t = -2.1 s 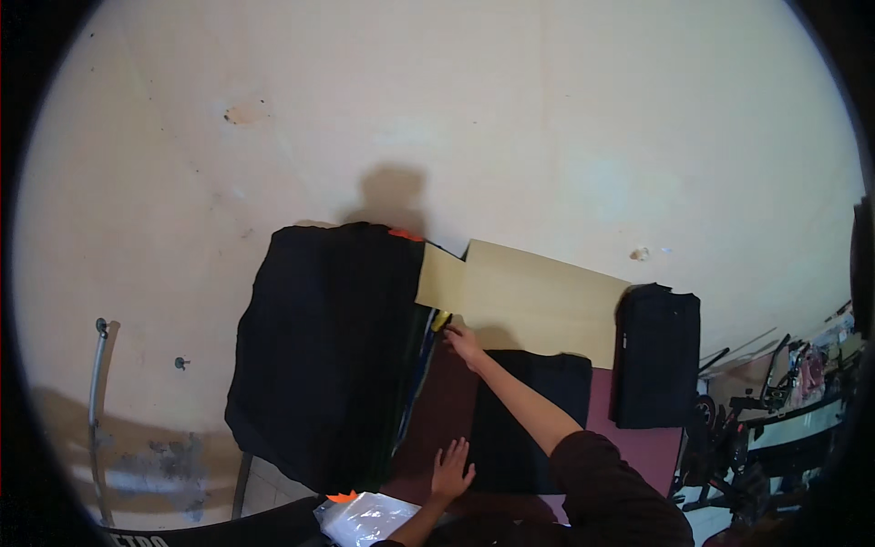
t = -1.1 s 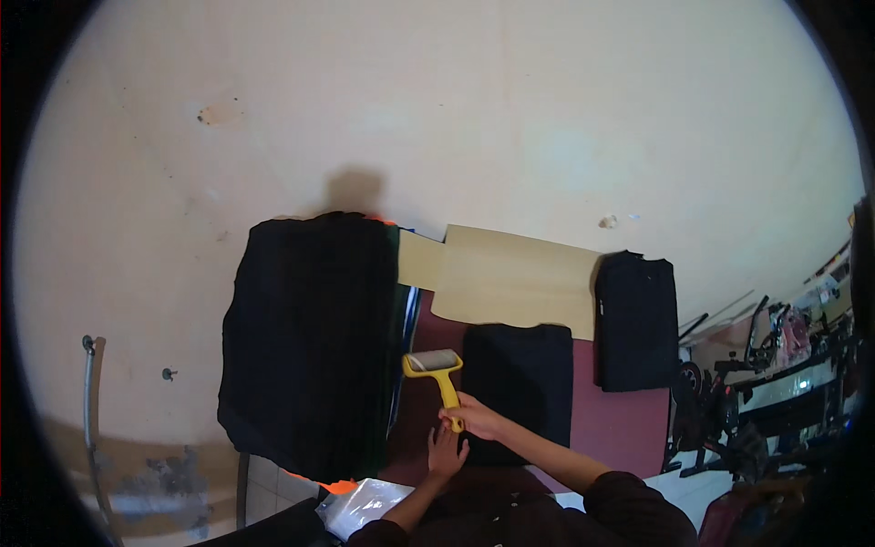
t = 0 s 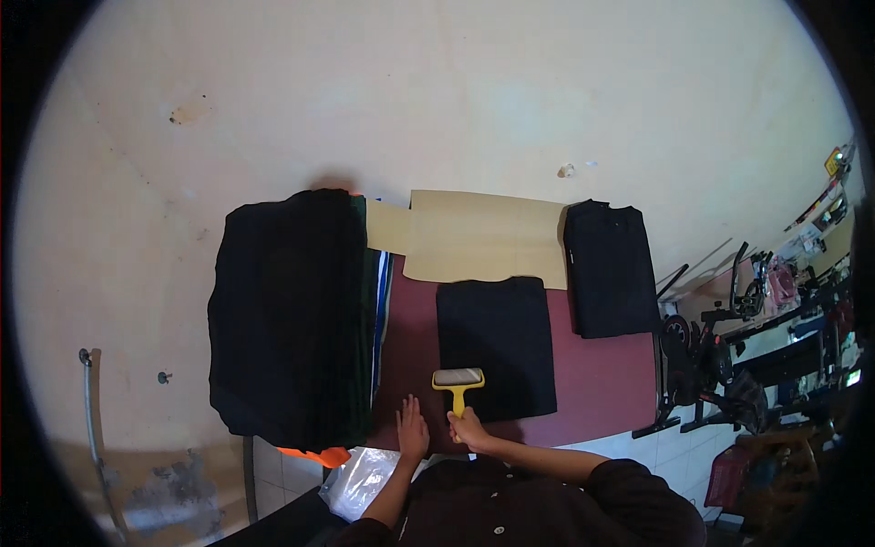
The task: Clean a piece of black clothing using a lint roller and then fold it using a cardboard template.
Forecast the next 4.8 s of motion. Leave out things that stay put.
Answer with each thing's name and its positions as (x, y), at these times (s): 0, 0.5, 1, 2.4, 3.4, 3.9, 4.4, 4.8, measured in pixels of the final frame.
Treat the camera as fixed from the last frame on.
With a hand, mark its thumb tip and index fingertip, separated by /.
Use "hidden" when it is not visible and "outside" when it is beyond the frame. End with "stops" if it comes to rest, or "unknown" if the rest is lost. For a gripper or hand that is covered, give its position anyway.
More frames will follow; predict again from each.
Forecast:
yellow lint roller: (458, 388) (462, 426) (474, 353) (495, 424) (523, 363) (529, 424) (543, 307) (539, 330)
left hand: (423, 418)/(416, 398) (411, 408)/(403, 388) (417, 397)/(410, 377) unknown
right hand: (447, 412)/(456, 416) (451, 446)/(455, 454) (466, 375)/(471, 382) (488, 442)/(492, 448) (518, 378)/(524, 388) (527, 438)/(534, 446) (538, 320)/(540, 332) (535, 345)/(540, 356)

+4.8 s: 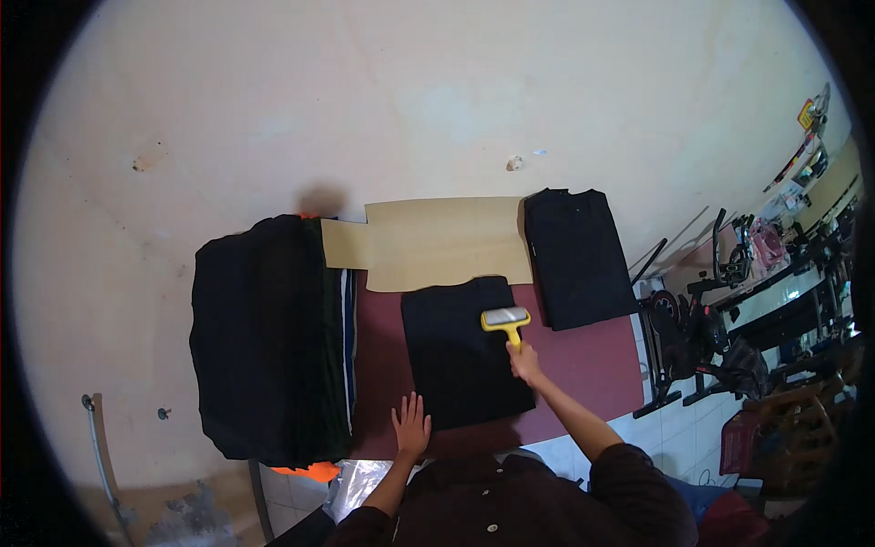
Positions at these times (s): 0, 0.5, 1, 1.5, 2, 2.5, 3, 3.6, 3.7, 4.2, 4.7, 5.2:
yellow lint roller: (510, 327) (529, 409) (495, 358) (474, 358) (503, 422) (511, 351) (524, 378) (531, 415) (506, 395) (449, 330) (471, 420) (472, 408)
right hand: (508, 342)/(515, 352) (528, 428)/(539, 432) (498, 379)/(503, 387) (473, 375)/(483, 382) (503, 438)/(516, 442) (511, 367)/(515, 380) (522, 396)/(531, 402) (531, 432)/(538, 439) (507, 413)/(512, 422) (442, 346)/(449, 357) (468, 437)/(478, 445) (474, 419)/(479, 429)

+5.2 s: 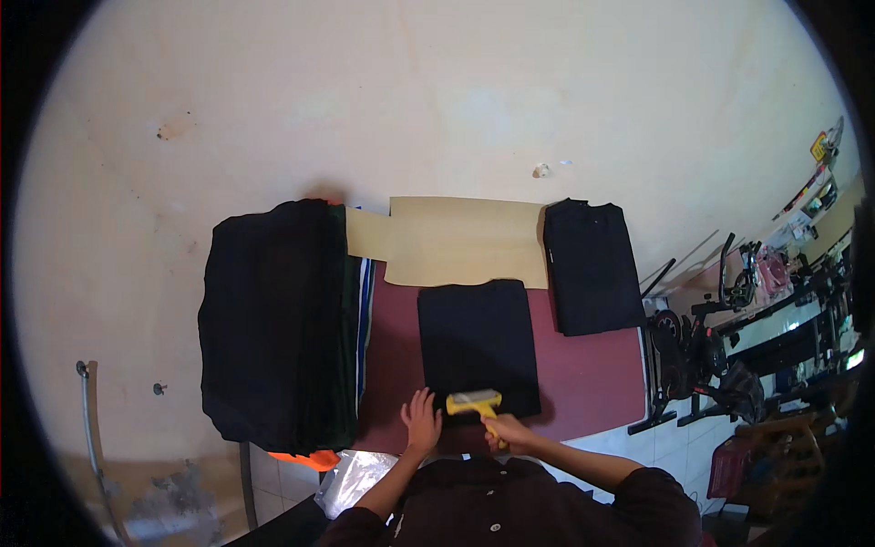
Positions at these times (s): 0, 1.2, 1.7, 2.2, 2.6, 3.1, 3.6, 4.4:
yellow lint roller: (480, 406) (396, 255) stops
folded black shirt: (479, 350) (479, 350) (477, 355) (485, 350) (547, 342) (607, 248) (586, 269) (594, 267)
left hand: (440, 412)/(433, 397) (446, 432)/(448, 415) (438, 386)/(426, 382) (436, 379)/(435, 367) (475, 319)/(471, 316) (568, 271)/(565, 259) (556, 303)/(544, 304) (571, 286)/(561, 269)
right hand: (480, 417)/(485, 427) (423, 272)/(425, 271) (529, 374)/(542, 367) (524, 359)/(525, 355) (600, 300)/(594, 308) (653, 257)/(642, 260) (630, 293)/(631, 299) (633, 281)/(638, 276)

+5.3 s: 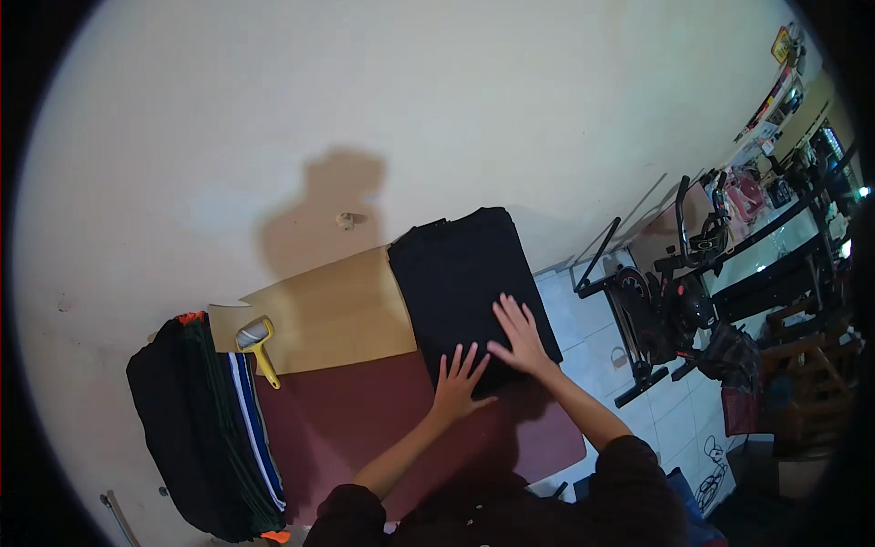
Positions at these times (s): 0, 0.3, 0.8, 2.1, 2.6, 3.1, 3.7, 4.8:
black T-shirt: (179, 428) (179, 428) (179, 428) (179, 428) (190, 447) (186, 445) (130, 480) (298, 432)
left hand: (492, 377)/(482, 339) (474, 392)/(486, 362) (466, 399)/(468, 375) (240, 529)/(233, 528) (240, 530)/(230, 526) (231, 533)/(228, 530) unknown
right hand: (493, 328)/(500, 292) (516, 379)/(502, 349) (516, 379)/(512, 343) (185, 344)/(192, 345) (184, 334)/(192, 329) (175, 331)/(180, 334) (83, 357)/(88, 363) (487, 446)/(491, 466)

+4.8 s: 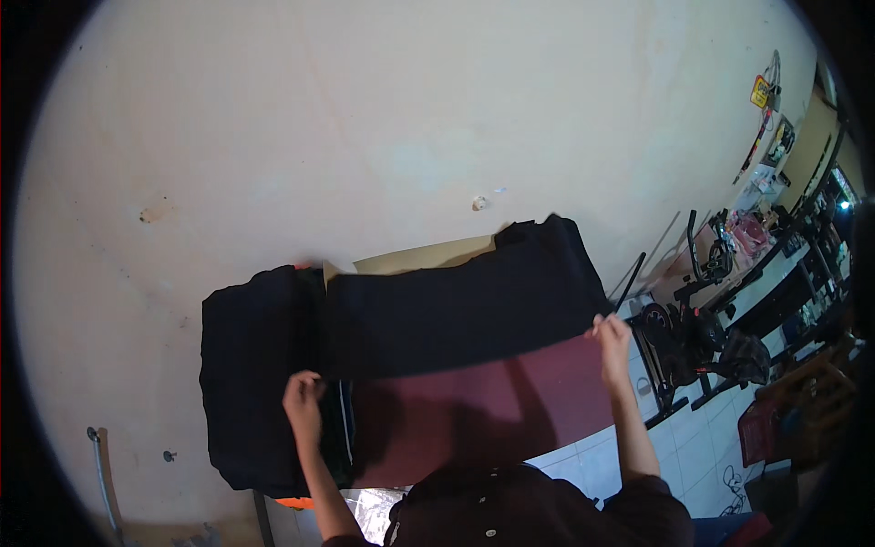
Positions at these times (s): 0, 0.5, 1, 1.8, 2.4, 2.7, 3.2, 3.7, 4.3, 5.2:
black T-shirt: (458, 316) (466, 361) (466, 361) (458, 360) (446, 358) (439, 337) (465, 288) (457, 198) (473, 331) (476, 349)
left hand: (312, 380)/(318, 382) (390, 435)/(389, 428) (390, 414)/(386, 403) (448, 393)/(446, 399) (369, 393)/(370, 405) (213, 407)/(221, 397) (213, 285)/(222, 278) (203, 198)/(215, 192) (332, 397)/(335, 405) (374, 426)/(371, 432)
right hand: (597, 318)/(600, 336) (570, 383)/(575, 381) (561, 296)/(570, 293) (511, 320)/(516, 312) (531, 271)/(529, 274) (641, 230)/(638, 238) (684, 178)/(670, 182) (693, 140)/(679, 138) (640, 344)/(634, 345) (596, 362)/(601, 363)

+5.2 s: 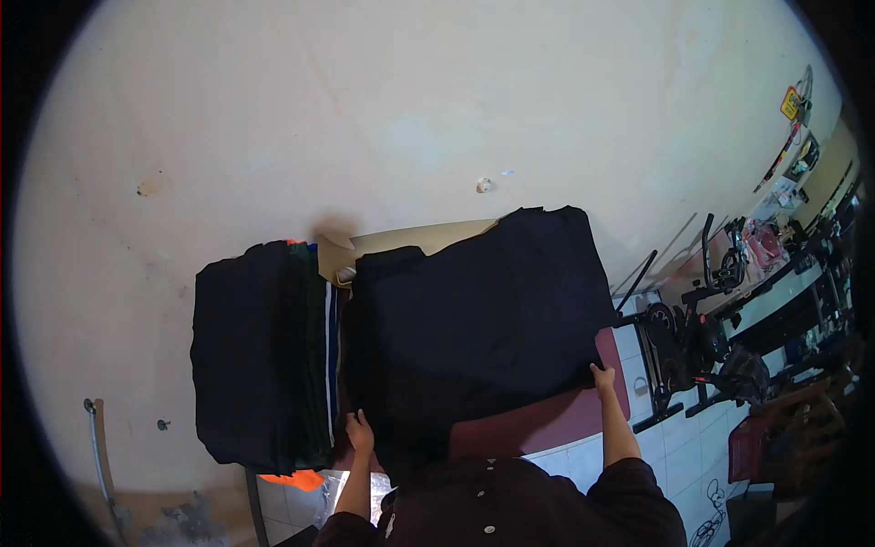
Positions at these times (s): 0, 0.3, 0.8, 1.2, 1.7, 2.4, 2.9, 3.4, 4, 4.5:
black T-shirt: (472, 338) (477, 342) (481, 359) (477, 357) stops
left hand: (361, 409)/(358, 414) (355, 417)/(352, 421) (357, 436)/(352, 441) (377, 453)/(373, 455) (388, 462)/(374, 451) (386, 417)/(374, 410) (377, 412)/(355, 399) (384, 338)/(369, 319) (349, 316)/(343, 315) (350, 305)/(339, 307)
right hand: (594, 362)/(599, 364) (614, 374)/(615, 382) (614, 410)/(616, 414) (604, 407)/(606, 407) (603, 408)/(605, 410) (583, 382)/(601, 365) (574, 389)/(590, 373) (536, 276)/(545, 254) stops

